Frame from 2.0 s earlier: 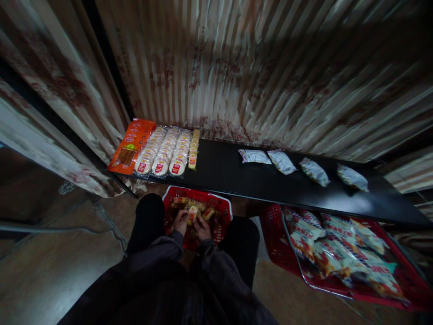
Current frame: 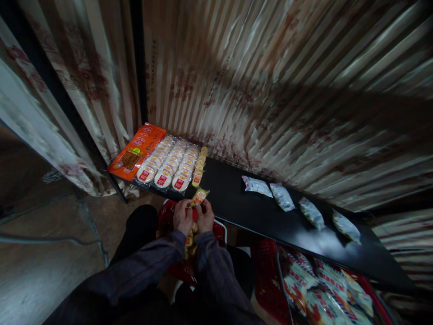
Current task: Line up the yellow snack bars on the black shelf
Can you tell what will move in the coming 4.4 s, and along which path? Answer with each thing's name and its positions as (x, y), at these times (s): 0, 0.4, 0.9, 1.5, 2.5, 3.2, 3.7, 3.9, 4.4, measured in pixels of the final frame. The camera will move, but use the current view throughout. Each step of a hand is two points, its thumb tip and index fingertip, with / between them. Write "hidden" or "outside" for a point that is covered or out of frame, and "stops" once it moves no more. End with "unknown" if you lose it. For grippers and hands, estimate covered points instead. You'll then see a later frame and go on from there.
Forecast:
yellow snack bar: (199, 197) (199, 190) (197, 186) stops
left hand: (188, 209)/(193, 202) (189, 207)/(195, 196) (188, 206)/(195, 195) (189, 203)/(197, 190) (189, 200)/(195, 192) stops
right hand: (197, 202)/(199, 198) (197, 195)/(199, 191) (196, 191)/(198, 187) (196, 189)/(198, 184) (206, 182)/(202, 179) (205, 175)/(204, 173) (206, 171)/(206, 169) stops

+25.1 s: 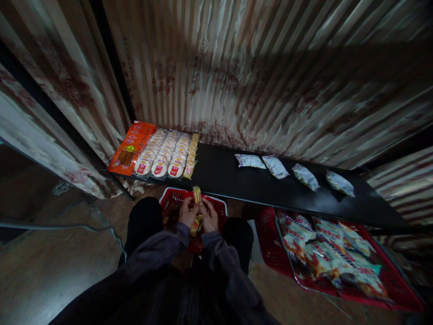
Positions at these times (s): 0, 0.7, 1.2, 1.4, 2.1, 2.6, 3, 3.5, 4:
yellow snack bar: (197, 196) (202, 201) (202, 205) (202, 206) (207, 203) (209, 189) (210, 180) (210, 174) (209, 168)
left hand: (197, 204)/(196, 199) (199, 212)/(197, 202) (197, 215)/(198, 206) (195, 219)/(198, 209) (200, 215)/(205, 205) (203, 198)/(205, 191) (203, 188)/(206, 183) (204, 182)/(207, 175) (205, 174)/(206, 170)

